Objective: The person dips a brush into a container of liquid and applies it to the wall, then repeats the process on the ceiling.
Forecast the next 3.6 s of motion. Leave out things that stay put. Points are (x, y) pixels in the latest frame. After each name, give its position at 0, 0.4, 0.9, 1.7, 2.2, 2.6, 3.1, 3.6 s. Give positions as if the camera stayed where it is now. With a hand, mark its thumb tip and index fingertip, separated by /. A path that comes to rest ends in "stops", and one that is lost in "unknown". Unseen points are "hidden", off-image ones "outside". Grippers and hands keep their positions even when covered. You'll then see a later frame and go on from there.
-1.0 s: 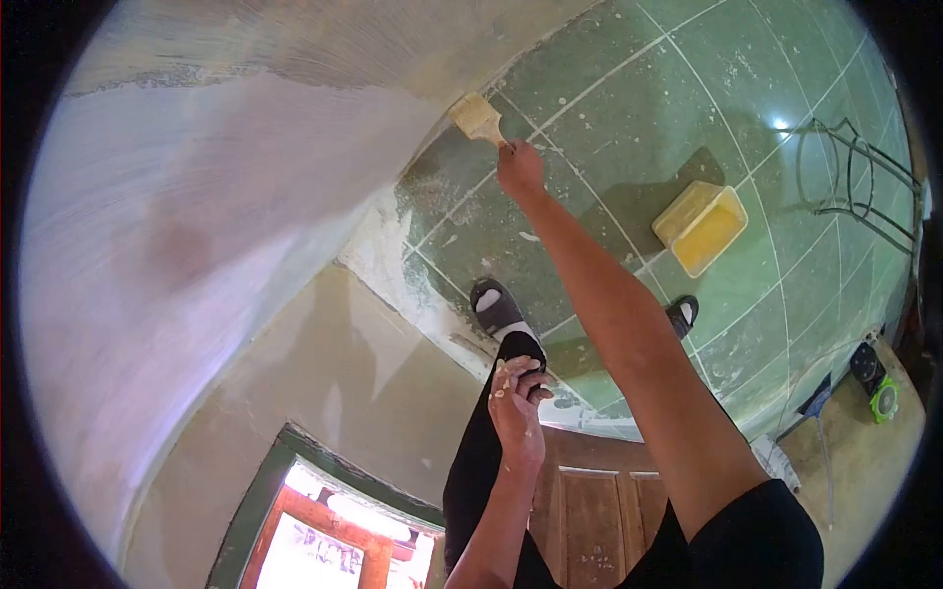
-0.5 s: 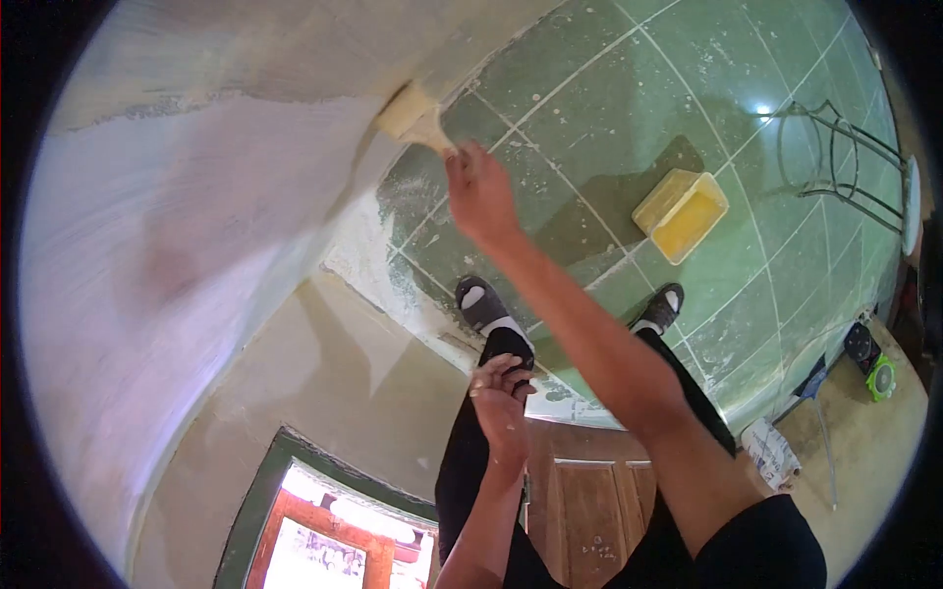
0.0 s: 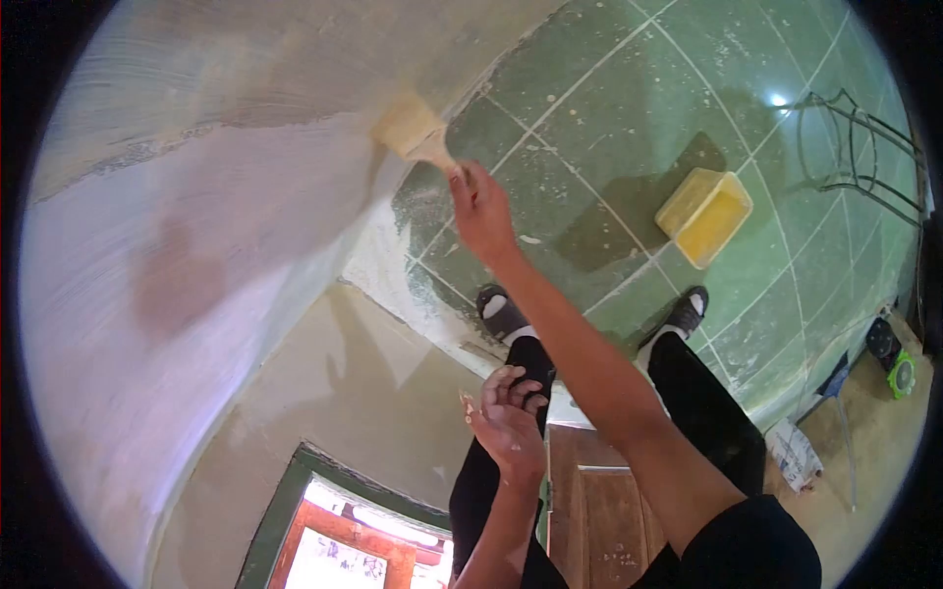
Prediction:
wide wooden paintbrush: (420, 134) (459, 134) (357, 160) (468, 138) (446, 124) (460, 122) (478, 98) (505, 71)
left hand: (463, 396)/(507, 369) (458, 392)/(503, 365) (469, 397)/(510, 372) (455, 390)/(496, 363) (463, 387)/(503, 360) (473, 378)/(517, 352) (496, 376)/(536, 349) (497, 374)/(539, 346)
right hand: (455, 174)/(456, 175) (480, 152)/(488, 161) (435, 216)/(436, 210) (487, 158)/(491, 165) (476, 162)/(483, 163) (480, 143)/(486, 145) (491, 113)/(503, 126) (516, 84)/(532, 95)

